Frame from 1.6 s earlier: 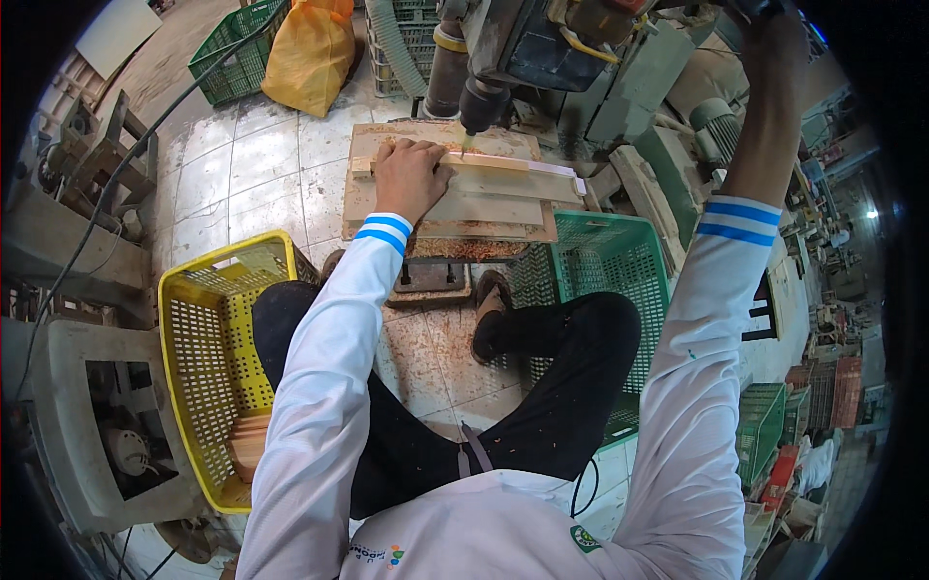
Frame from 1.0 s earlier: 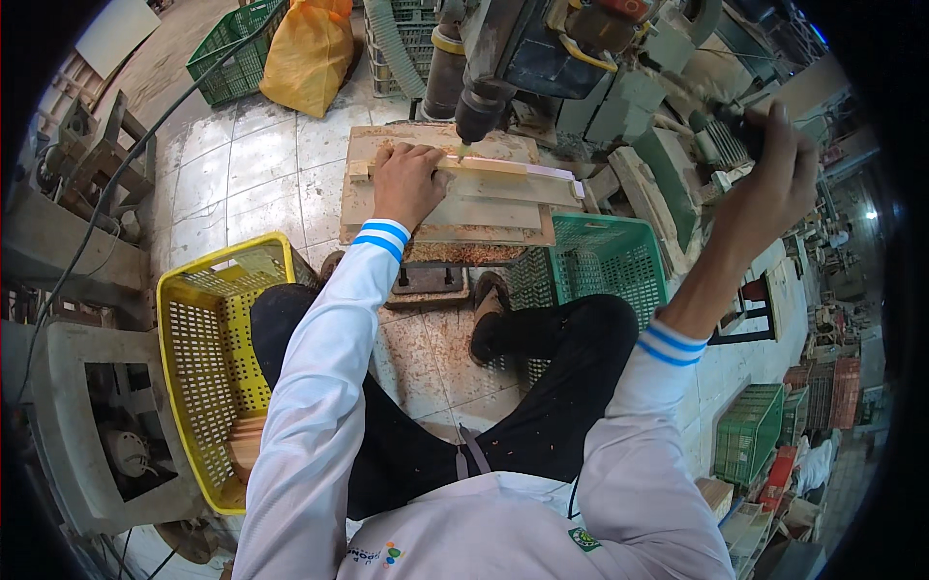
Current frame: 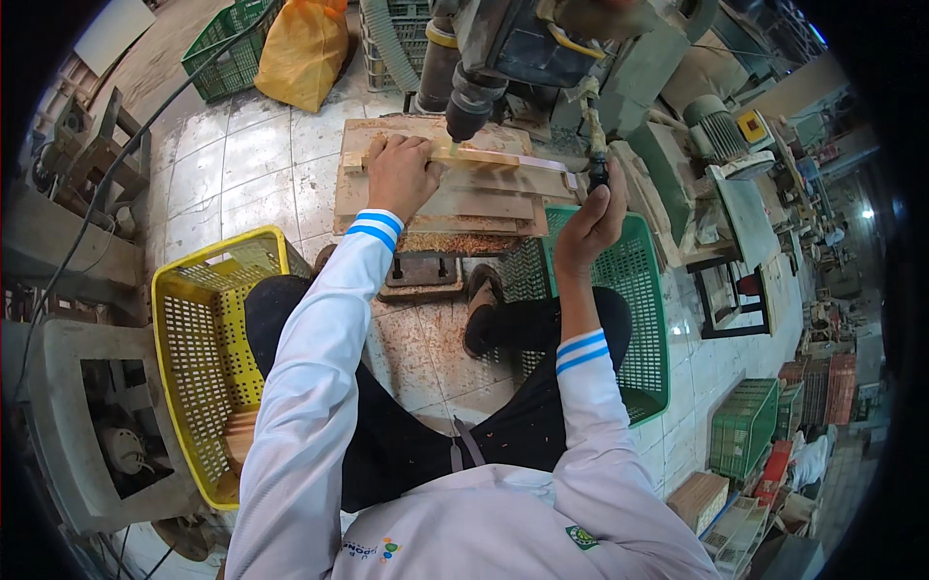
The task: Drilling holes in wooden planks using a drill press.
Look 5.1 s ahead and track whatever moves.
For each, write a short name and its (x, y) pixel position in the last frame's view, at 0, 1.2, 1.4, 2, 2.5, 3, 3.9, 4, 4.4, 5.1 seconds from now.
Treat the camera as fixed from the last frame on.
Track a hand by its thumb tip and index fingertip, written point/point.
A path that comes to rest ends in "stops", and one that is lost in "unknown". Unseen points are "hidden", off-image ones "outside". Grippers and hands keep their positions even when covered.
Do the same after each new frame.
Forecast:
wooden plank strip: (443, 155) (559, 240) (553, 247) (548, 257) (545, 276) (514, 275) (690, 278) (680, 307) (567, 361) (555, 358)
left hand: (441, 165)/(434, 150) (534, 284)/(524, 266) (545, 283)/(532, 259) (546, 288)/(534, 263) (547, 284)/(544, 263) (514, 255)/(521, 247) (493, 315)/(514, 283) (475, 324)/(494, 298) (452, 330)/(468, 303) (444, 333)/(457, 306)
right hand: (604, 191)/(614, 166) (617, 202)/(594, 193) (600, 206)/(568, 199) (588, 205)/(559, 203) (594, 205)/(565, 204) (571, 256)/(572, 223) (671, 286)/(664, 284) (671, 310)/(662, 311) (558, 355)/(552, 368) (550, 362)/(568, 362)

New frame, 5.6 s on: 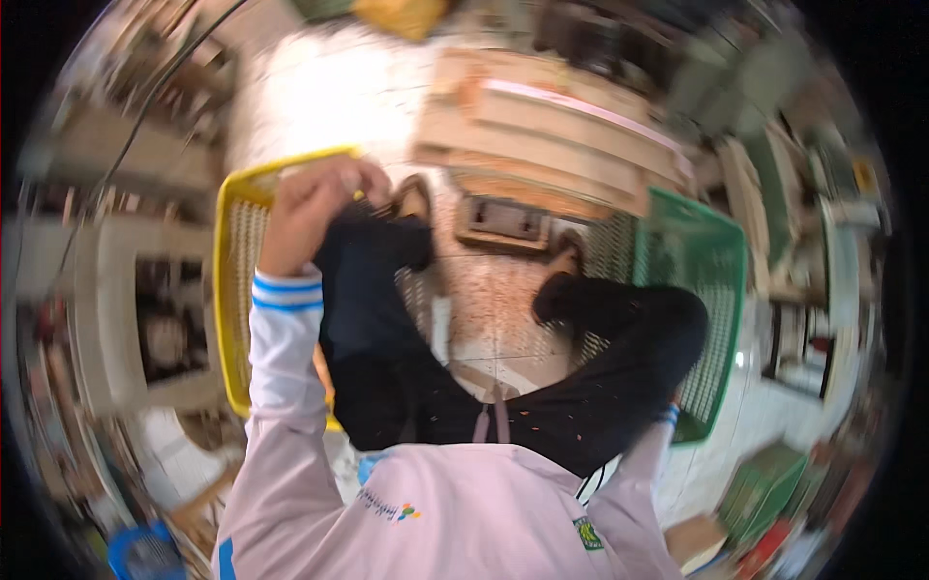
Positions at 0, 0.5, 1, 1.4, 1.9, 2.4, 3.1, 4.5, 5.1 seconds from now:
wooden plank strip: hidden hidden (307, 330) (298, 313) (222, 198) (485, 155) (425, 184) (511, 160) (509, 167)
left hand: (349, 185)/(365, 189) (311, 300)/(310, 301) (343, 330)/(330, 327) (316, 301)/(312, 302) (143, 211)/(166, 189) (382, 76)/(411, 83) (349, 74)/(384, 83) (418, 85)/(435, 101) (418, 89)/(436, 99)
right hand: (686, 339)/(687, 336) (740, 251)/(734, 240) (738, 254)/(734, 245) (741, 255)/(735, 245) (722, 217)/(714, 196) (526, 235)/(540, 188) (455, 154)/(493, 111) (639, 158)/(671, 156) (630, 153)/(658, 144)

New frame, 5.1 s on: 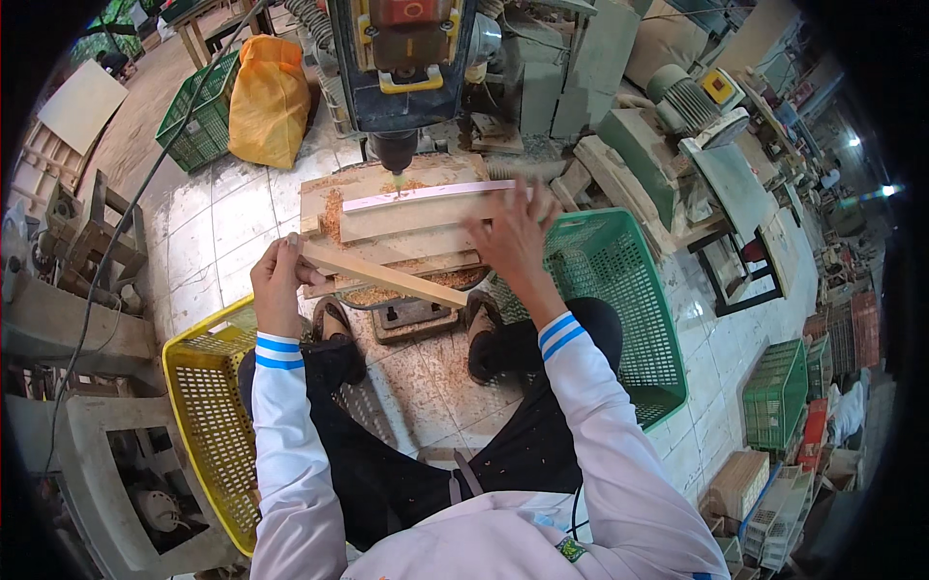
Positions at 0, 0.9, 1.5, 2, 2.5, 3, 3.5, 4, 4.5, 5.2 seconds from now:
wooden plank strip: (382, 274) (380, 280) (379, 285) (375, 284) (379, 281) (406, 219) (433, 197) (454, 198) stops
left hand: (289, 238)/(307, 239) (289, 240)/(307, 241) (292, 243)/(310, 243) (288, 243)/(305, 242) (289, 241)/(306, 243) (331, 223)/(342, 229) (375, 219)/(360, 191) (396, 214)/(387, 190) stops
right hand: (480, 212)/(502, 190) (483, 209)/(497, 197) (464, 220)/(469, 203) (483, 248)/(488, 216) (440, 238)/(448, 217) (466, 228)/(462, 210) (490, 201)/(485, 184) (548, 167)/(546, 152) (573, 164)/(562, 164) unknown

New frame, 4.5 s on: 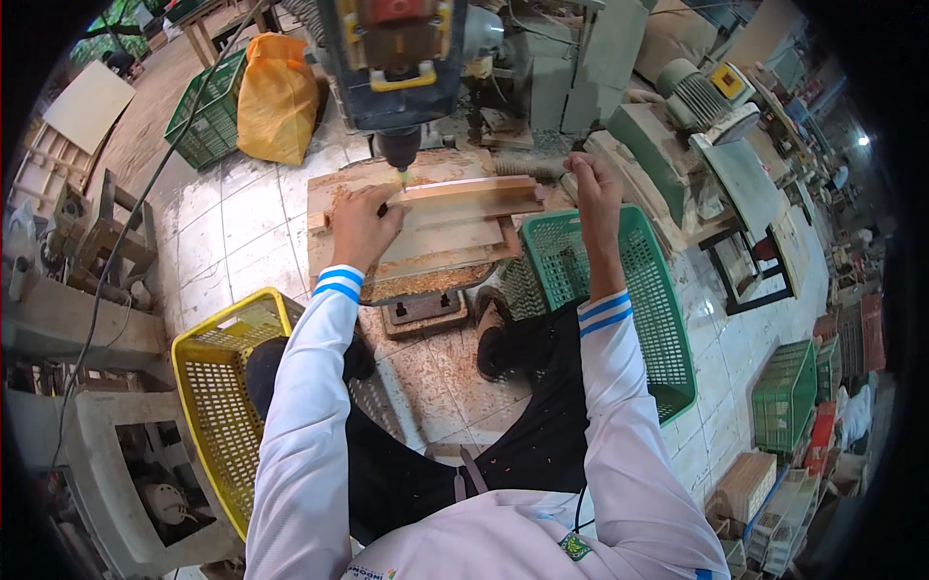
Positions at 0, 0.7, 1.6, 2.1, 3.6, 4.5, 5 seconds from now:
drill press feed lever with black grip: hidden outside outside hidden (575, 192) outside outside

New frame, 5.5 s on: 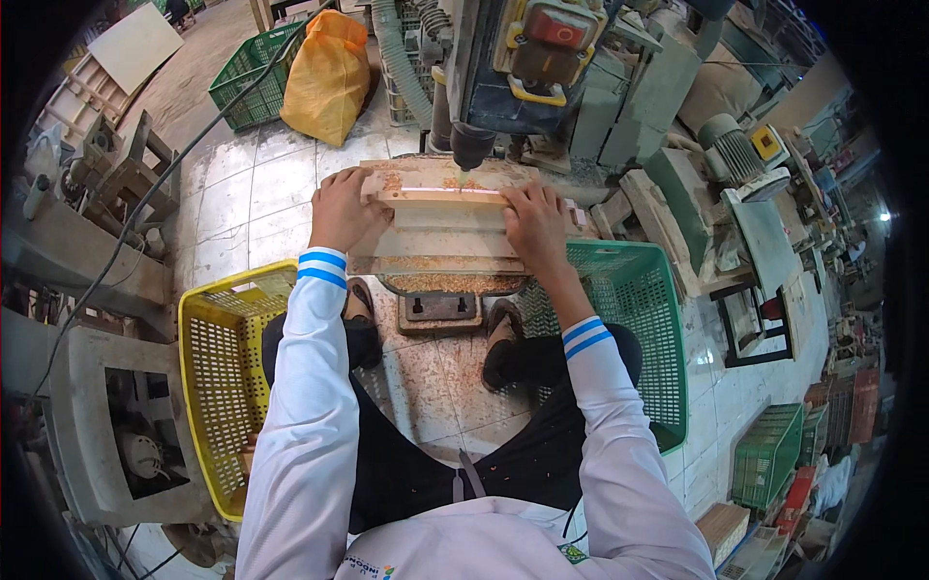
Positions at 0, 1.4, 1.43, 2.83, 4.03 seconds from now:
drill press feed lever with black grip: (711, 6) (714, 4) (715, 3) (637, 218) (716, 5)
left hand: (374, 204)/(366, 172) (449, 206)/(442, 189) stops
right hand: (511, 213)/(508, 195) outside outside (669, 226)/(678, 189) (706, 209)/(690, 177)

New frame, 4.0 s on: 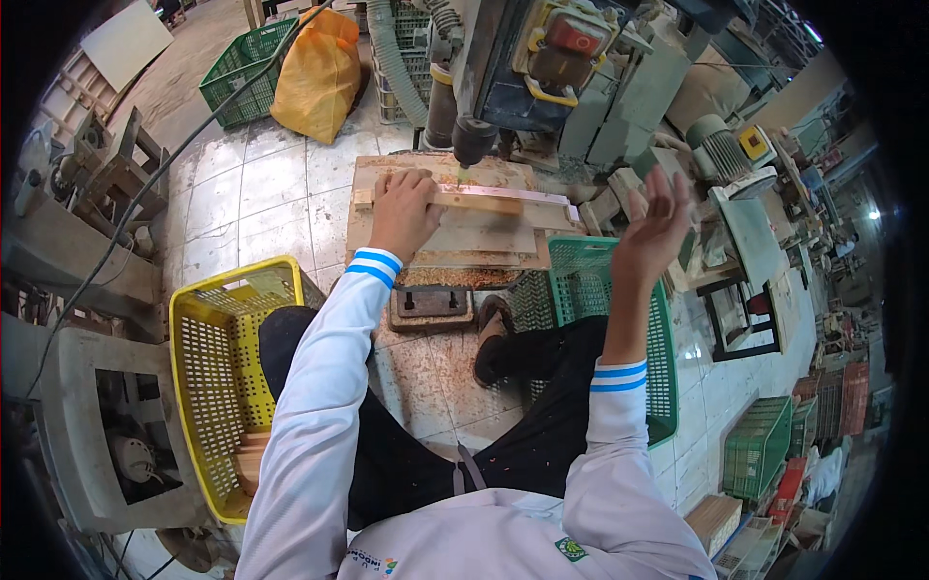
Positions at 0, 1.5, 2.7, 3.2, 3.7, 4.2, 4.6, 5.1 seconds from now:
wooden plank strip: (450, 200) (626, 275) hidden hidden hidden hidden hidden hidden
left hand: (443, 206)/(435, 187) (500, 361)/(508, 314) (445, 367)/(448, 340) (455, 377)/(451, 351) (444, 385)/(430, 366) (440, 384)/(437, 369) (449, 387)/(436, 371) (380, 310)/(396, 317)
right hand: (696, 206)/(680, 175) (639, 284)/(630, 280) (563, 375)/(570, 377) (577, 235)/(592, 219) (551, 287)/(549, 279) (569, 327)/(561, 292) (547, 326)/(543, 297) (581, 267)/(574, 268)

